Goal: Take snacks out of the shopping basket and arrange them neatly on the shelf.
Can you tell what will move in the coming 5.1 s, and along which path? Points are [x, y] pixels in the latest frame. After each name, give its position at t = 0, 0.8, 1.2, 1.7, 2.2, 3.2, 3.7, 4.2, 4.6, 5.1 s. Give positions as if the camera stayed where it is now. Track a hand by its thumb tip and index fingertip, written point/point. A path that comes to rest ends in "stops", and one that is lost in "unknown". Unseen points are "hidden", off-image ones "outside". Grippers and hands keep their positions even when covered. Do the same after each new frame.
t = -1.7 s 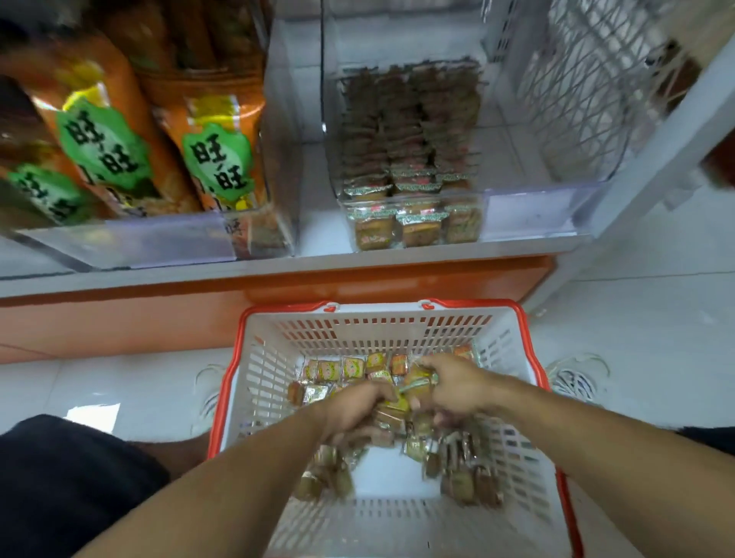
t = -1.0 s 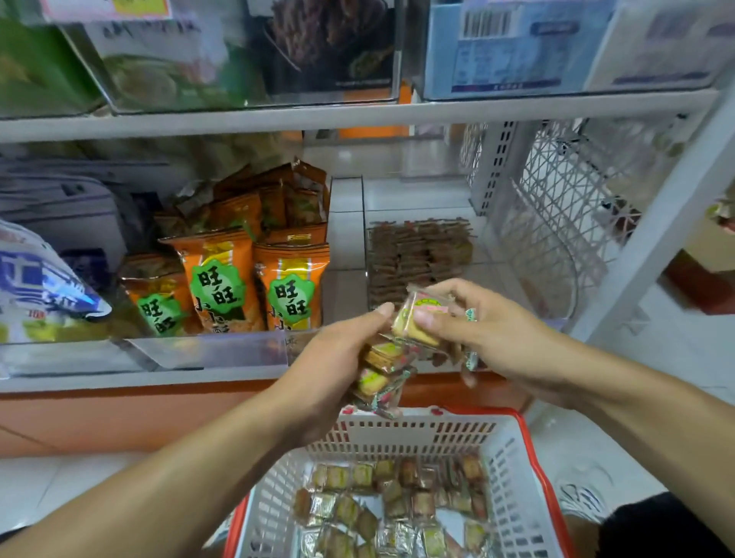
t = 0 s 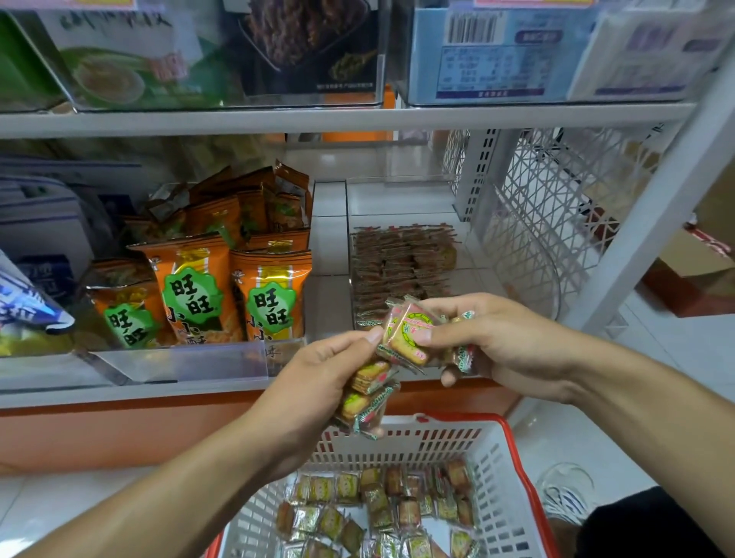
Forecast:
bunch of small wrapped snacks: [417, 335] [433, 319] [426, 316] [424, 318] [425, 358] [444, 326] [463, 250] [455, 257] [455, 256] hidden
bunch of small wrapped snacks: [366, 394] [366, 392] [373, 393] [370, 392] [358, 410] [388, 375] [404, 349] [407, 343] [404, 342] [391, 342]
left hand: [384, 333]/[407, 340] [392, 342]/[397, 357] [401, 343]/[406, 362] [393, 340]/[404, 354] [412, 373]/[404, 380] [422, 309]/[431, 331] [437, 290]/[434, 315] [436, 283]/[434, 311] [412, 282]/[429, 306] [394, 312]/[405, 283]
right hand: [409, 341]/[388, 325] [430, 353]/[423, 306] [433, 337]/[413, 320] [419, 348]/[421, 290] [443, 382]/[401, 329] [470, 358]/[435, 312] [458, 263]/[475, 240] [451, 270]/[465, 239] [451, 269]/[465, 230] [398, 319]/[386, 310]

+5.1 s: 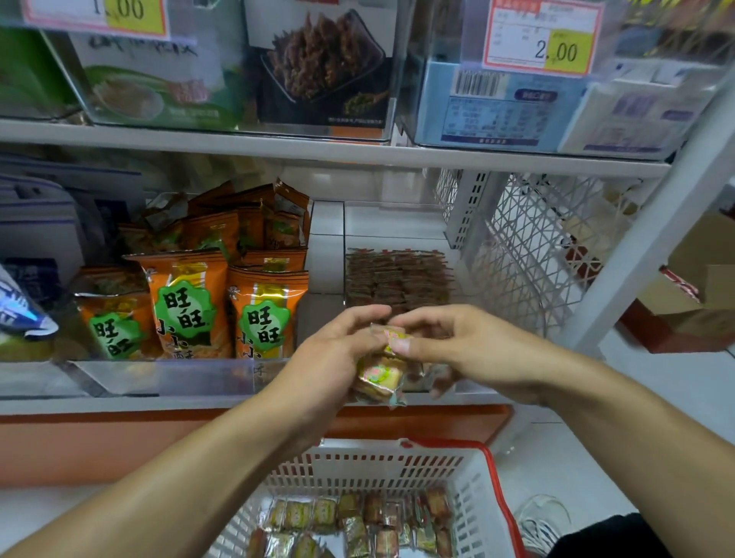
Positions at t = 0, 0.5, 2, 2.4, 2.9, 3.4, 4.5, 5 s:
bunch of small wrapped snacks: [384, 368] [397, 350] [396, 309] [390, 350] [473, 297] [455, 302] hidden hidden
left hand: [388, 338]/[399, 310] [413, 391]/[395, 304] [371, 278]/[368, 280] [347, 292]/[389, 328] [423, 364]/[424, 339] [423, 415]/[424, 335] outside outside/[328, 530]
right hand: [392, 346]/[380, 336] [420, 346]/[404, 326] [386, 329]/[395, 264] [380, 379]/[357, 311] [474, 318]/[470, 292] [451, 313]/[451, 284] outside/[401, 514] outside/[358, 523]

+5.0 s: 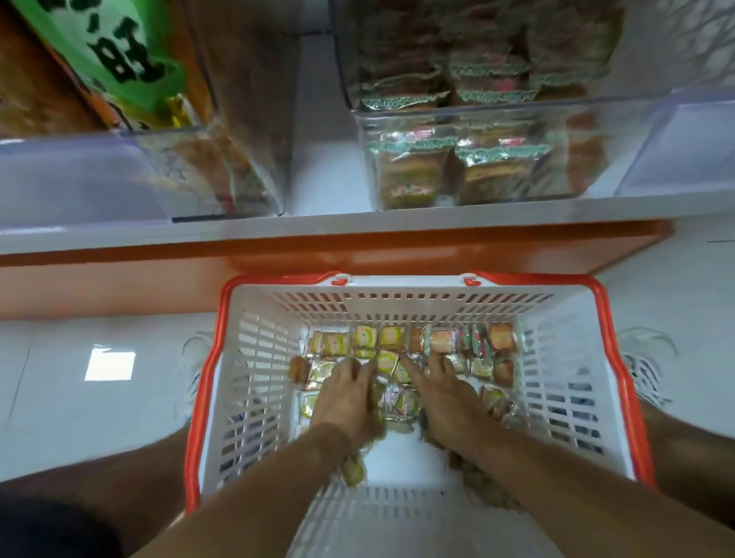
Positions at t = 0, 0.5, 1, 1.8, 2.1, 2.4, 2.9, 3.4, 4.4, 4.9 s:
bunch of small wrapped snacks: hidden [403, 415] [401, 389] hidden hidden hidden hidden hidden outside hidden
bunch of small wrapped snacks: hidden [389, 415] [380, 400] hidden hidden hidden outside hidden [481, 41] [481, 82]
left hand: [378, 424]/[371, 359] [382, 427]/[382, 391] [375, 412]/[396, 383] unknown
right hand: [448, 413]/[404, 353] [414, 443]/[387, 386] [394, 413]/[383, 374] unknown

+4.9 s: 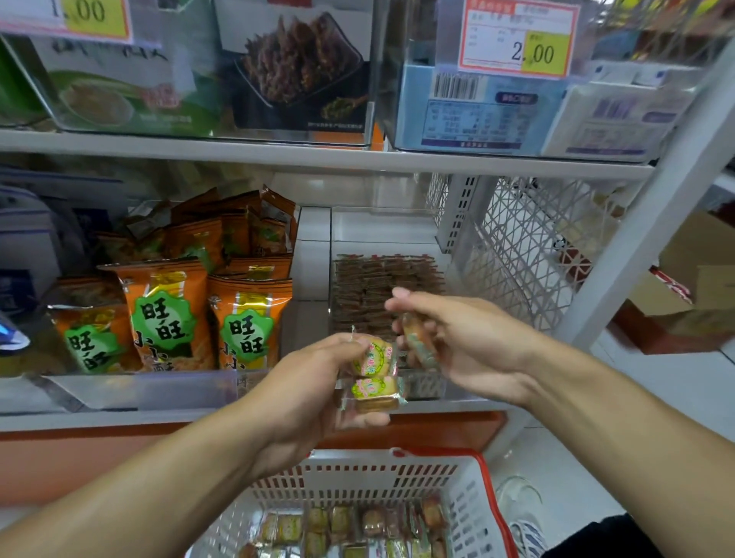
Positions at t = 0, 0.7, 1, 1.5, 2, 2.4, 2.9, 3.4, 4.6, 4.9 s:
bunch of small wrapped snacks: [374, 372] [373, 356] [368, 356] [372, 334] [383, 330] [389, 335] [381, 334] [385, 344] [381, 355] [474, 309]
left hand: [367, 342]/[392, 350] [358, 307]/[401, 328] [370, 327]/[393, 323] [376, 381]/[383, 314] [370, 373]/[371, 301] [374, 352]/[378, 320] [347, 358]/[357, 288] [357, 342]/[371, 289] [330, 299]/[399, 345] [419, 386]/[415, 338]
right hand: [389, 299]/[377, 315] [395, 351]/[384, 339] [378, 333]/[378, 299] [398, 336]/[401, 306] [418, 324]/[391, 310] [414, 326]/[390, 314] [420, 362]/[390, 327] [397, 383]/[378, 319] [374, 392]/[367, 326] [475, 334]/[468, 298]

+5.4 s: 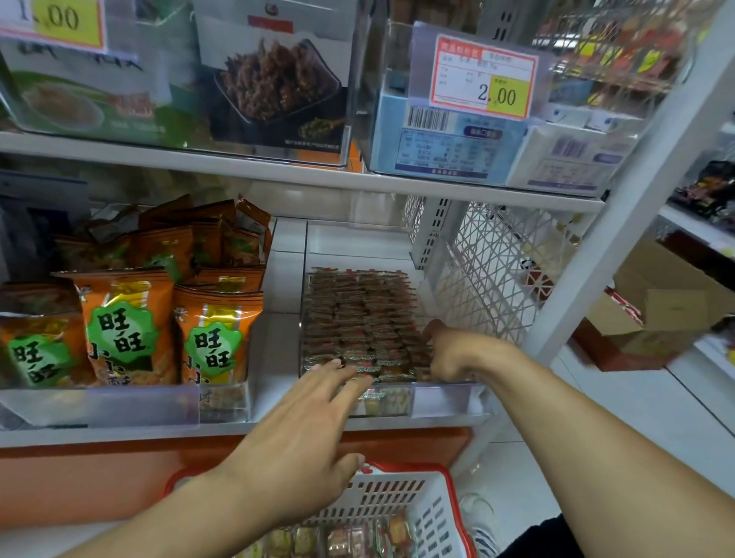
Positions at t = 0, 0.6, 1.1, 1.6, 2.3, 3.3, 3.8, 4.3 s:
left hand: [377, 442]/[378, 354] [379, 441]/[378, 353] [377, 442]/[377, 353] [383, 445]/[379, 351] [391, 468]/[387, 353] [351, 547]/[352, 523] outside/[276, 532] outside/[315, 535]
right hand: [436, 371]/[430, 334] [440, 368]/[439, 377] [437, 372]/[432, 380] [429, 342]/[419, 340] [412, 302]/[400, 302] [358, 440]/[346, 445] outside/[352, 517] outside/[338, 529]

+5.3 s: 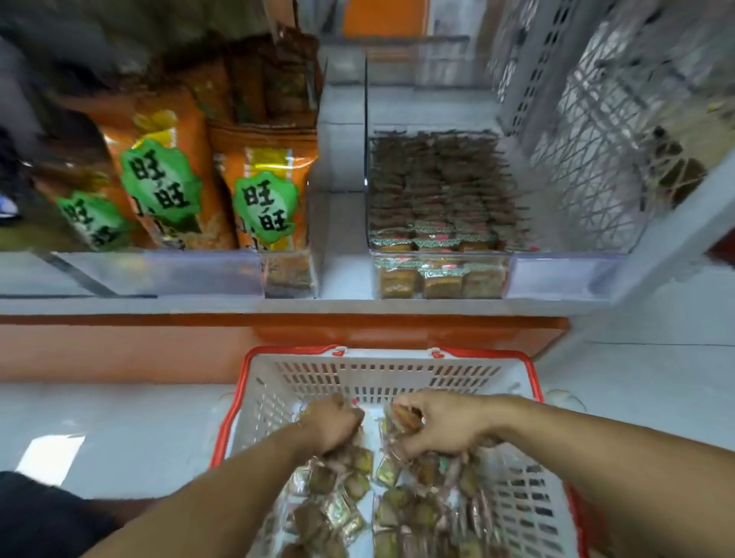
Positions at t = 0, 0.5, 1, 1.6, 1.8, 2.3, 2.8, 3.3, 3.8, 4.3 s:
bunch of small wrapped snacks: [404, 419] [475, 188] [480, 274] [495, 259] [501, 268] [507, 276] [516, 242] [512, 232] [494, 288] [551, 217]
bunch of small wrapped snacks: [350, 428] [402, 281] [410, 315] [406, 271] [410, 265] [411, 277] [424, 256] [433, 284] [425, 305] [420, 273]
left hand: [355, 416]/[352, 427] [407, 258]/[461, 269] [464, 250]/[481, 265] [443, 201]/[456, 247] [493, 275]/[435, 247] [453, 250]/[480, 268] [492, 303]/[466, 240] [502, 326]/[490, 242] [484, 348]/[478, 266] [463, 323]/[430, 261]
right hand: [395, 455]/[407, 430] [440, 229]/[444, 170] [424, 335]/[394, 231] [454, 306]/[452, 228] [447, 318]/[447, 239] [512, 292]/[489, 261] [507, 217]/[483, 215] [519, 235]/[508, 225] [502, 294]/[456, 237] [548, 210]/[491, 178]

